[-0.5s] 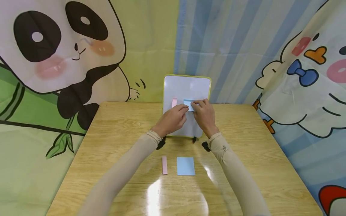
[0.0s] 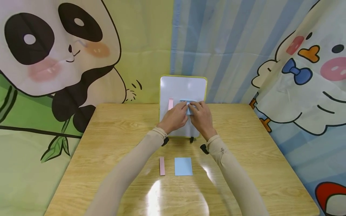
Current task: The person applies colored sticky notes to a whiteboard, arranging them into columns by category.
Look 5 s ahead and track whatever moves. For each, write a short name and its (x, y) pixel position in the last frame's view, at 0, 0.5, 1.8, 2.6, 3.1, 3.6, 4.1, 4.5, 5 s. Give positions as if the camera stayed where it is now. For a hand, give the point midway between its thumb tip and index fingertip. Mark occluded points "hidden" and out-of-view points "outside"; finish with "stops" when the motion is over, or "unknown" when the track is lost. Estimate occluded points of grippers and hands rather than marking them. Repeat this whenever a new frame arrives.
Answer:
left hand: (186, 110) (185, 109) (184, 110) (185, 110) (185, 109) (181, 110) (179, 110) (179, 132) (179, 175)
right hand: (189, 107) (186, 111) (193, 110) (188, 110) (185, 110) (191, 110) (193, 111) (192, 131) (182, 174)

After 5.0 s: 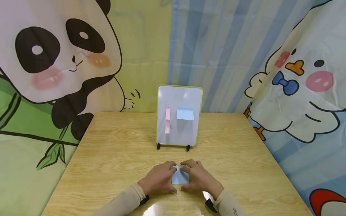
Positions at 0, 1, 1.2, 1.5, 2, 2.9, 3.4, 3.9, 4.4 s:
blue square sticky note: (180, 175) (179, 174) (178, 172) (179, 171) (177, 169) (178, 167) (178, 165) (178, 164) (178, 162)
left hand: (175, 182) (173, 182) (171, 178) (176, 178) (181, 189) (180, 188) (178, 189) stops
right hand: (179, 180) (179, 179) (179, 179) (179, 176) (180, 172) (181, 167) (179, 164) (179, 162) (179, 161)

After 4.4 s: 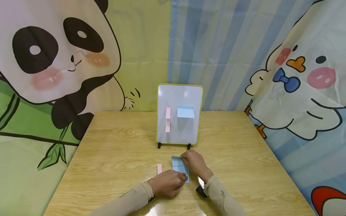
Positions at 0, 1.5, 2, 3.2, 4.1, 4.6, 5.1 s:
blue square sticky note: (178, 161) (178, 148) (180, 143) (183, 124) (182, 123) (182, 124) (184, 126)
left hand: (178, 188) (180, 187) (181, 183) (181, 135) stops
right hand: (179, 160) (180, 150) (182, 145) (183, 127) stops

